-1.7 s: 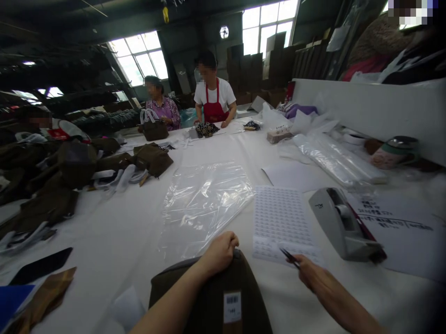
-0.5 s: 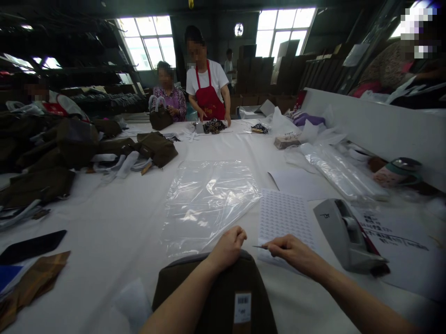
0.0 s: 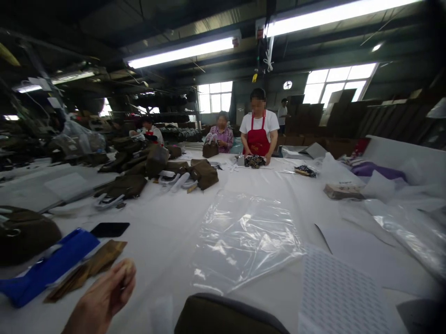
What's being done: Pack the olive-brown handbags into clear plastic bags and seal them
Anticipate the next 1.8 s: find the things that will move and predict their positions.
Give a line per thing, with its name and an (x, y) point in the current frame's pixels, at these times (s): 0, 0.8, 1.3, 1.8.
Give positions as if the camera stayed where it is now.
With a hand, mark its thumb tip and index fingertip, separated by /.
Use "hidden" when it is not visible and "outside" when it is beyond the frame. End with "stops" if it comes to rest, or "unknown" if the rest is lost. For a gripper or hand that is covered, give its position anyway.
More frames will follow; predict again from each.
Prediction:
olive-brown handbag: (230, 317) outside (228, 332) (230, 314)
left hand: (129, 267)/(122, 285) outside/(181, 318) outside/(232, 333) (187, 277)/(195, 263)

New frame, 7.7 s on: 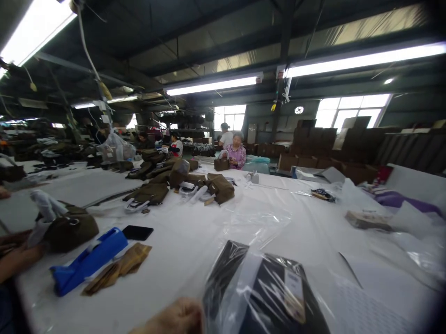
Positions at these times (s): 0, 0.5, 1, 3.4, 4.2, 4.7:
olive-brown handbag: (263, 295) outside (314, 326) (279, 293) (279, 293) (266, 326)
clear plastic bag: (263, 292) outside (313, 329) (277, 295) (277, 295) (266, 328)
left hand: (207, 305)/(199, 333) outside (327, 308)/(336, 321) (336, 310)/(335, 300) outside outside/(261, 331)

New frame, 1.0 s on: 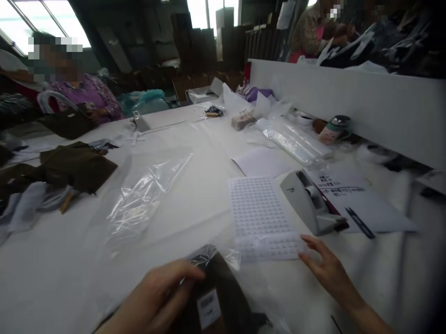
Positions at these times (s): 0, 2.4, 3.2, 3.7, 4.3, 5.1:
olive-brown handbag: (202, 302) (146, 327) (146, 327) outside outside outside
clear plastic bag: (206, 297) (153, 317) (153, 317) outside outside outside
left hand: (210, 267)/(222, 266) (228, 231)/(228, 221) (269, 234)/(263, 222) outside outside unknown

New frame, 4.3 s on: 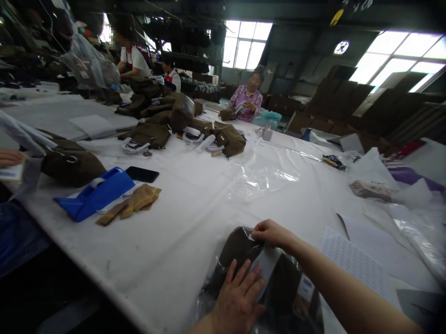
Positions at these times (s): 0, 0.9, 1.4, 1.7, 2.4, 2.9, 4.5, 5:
olive-brown handbag: (265, 283) (263, 261) (298, 282) (310, 311) (292, 269) (285, 249) (282, 260) (286, 263)
clear plastic bag: (263, 286) (264, 260) (297, 257) (302, 282) (286, 239) (274, 261) (265, 269) (269, 273)
right hand: (253, 236)/(257, 240) (191, 311)/(180, 320) unknown

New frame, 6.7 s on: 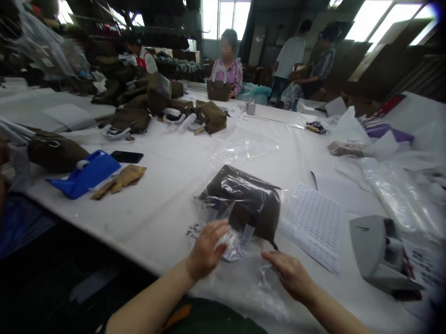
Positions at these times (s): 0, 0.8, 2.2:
clear plastic bag: (242, 227) (234, 227) (227, 225)
left hand: (229, 249)/(232, 229) (190, 256)/(194, 253) (211, 206)/(209, 208)
right hand: (272, 261)/(260, 255) (266, 259)/(264, 263) (253, 247)/(253, 258)

